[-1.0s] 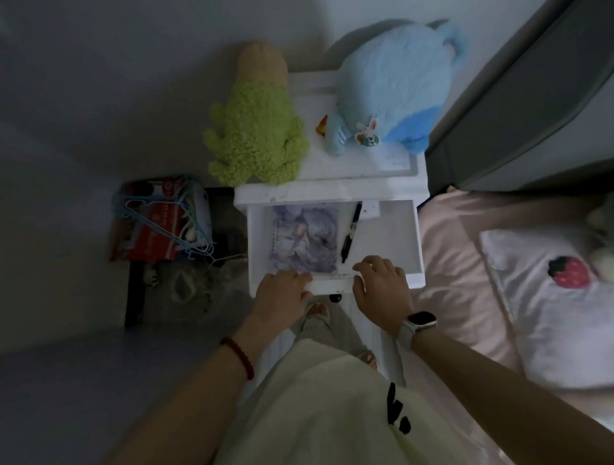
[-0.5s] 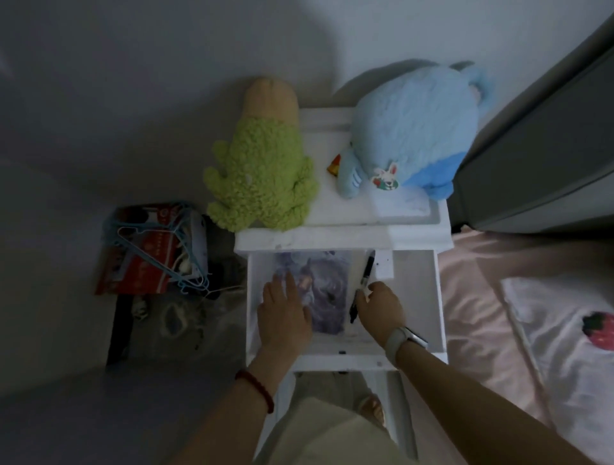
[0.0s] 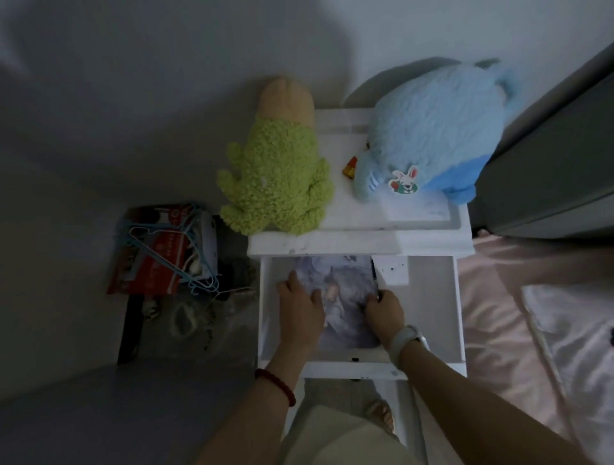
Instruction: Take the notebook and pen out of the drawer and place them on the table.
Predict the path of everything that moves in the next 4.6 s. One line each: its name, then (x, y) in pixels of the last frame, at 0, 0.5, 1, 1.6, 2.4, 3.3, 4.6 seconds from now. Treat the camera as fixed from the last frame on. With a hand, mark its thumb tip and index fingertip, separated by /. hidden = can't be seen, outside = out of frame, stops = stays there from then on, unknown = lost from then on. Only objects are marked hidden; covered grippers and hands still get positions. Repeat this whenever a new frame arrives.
purple illustrated notebook: (338, 302) (370, 346) (376, 359) (234, 315) (282, 210) hidden hidden
black pen: (376, 290) (423, 314) (365, 421) (226, 360) (262, 257) hidden hidden
white nightstand drawer: (361, 314) (361, 314) (361, 314) (362, 307) (368, 254) hidden hidden
left hand: (317, 286)/(295, 269) (346, 331)/(338, 324) (344, 338)/(321, 314) (237, 340)/(208, 305) (277, 255)/(259, 231) unknown
right hand: (372, 297)/(370, 303) (423, 320)/(417, 321) (380, 417)/(360, 392) (344, 378)/(339, 341) (350, 257)/(353, 219) unknown

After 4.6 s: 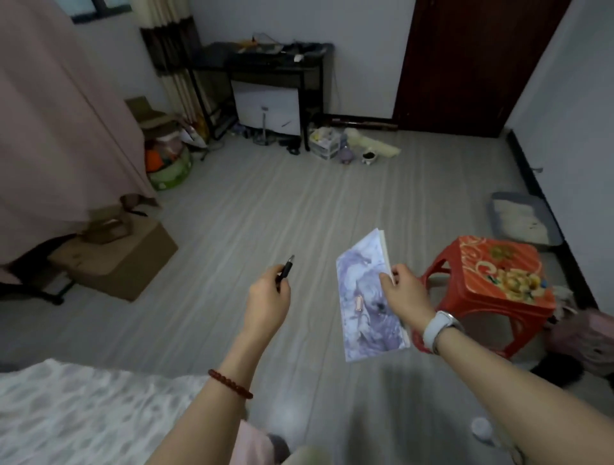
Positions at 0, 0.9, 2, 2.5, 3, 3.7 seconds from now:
purple illustrated notebook: (370, 297) (302, 85) (234, 37) (208, 46) (200, 58) (199, 58)
black pen: (284, 273) (262, 72) (211, 33) (192, 40) (190, 54) (209, 56)
left hand: (282, 282)/(285, 272) (262, 71)/(262, 70) (211, 34)/(211, 33) (192, 40)/(192, 40) (191, 53)/(190, 54) (198, 58)/(196, 56)
right hand: (383, 279)/(389, 289) (304, 72)/(307, 77) (235, 32)/(237, 32) (213, 43)/(213, 45) (205, 58)/(205, 60) (208, 59)/(207, 57)

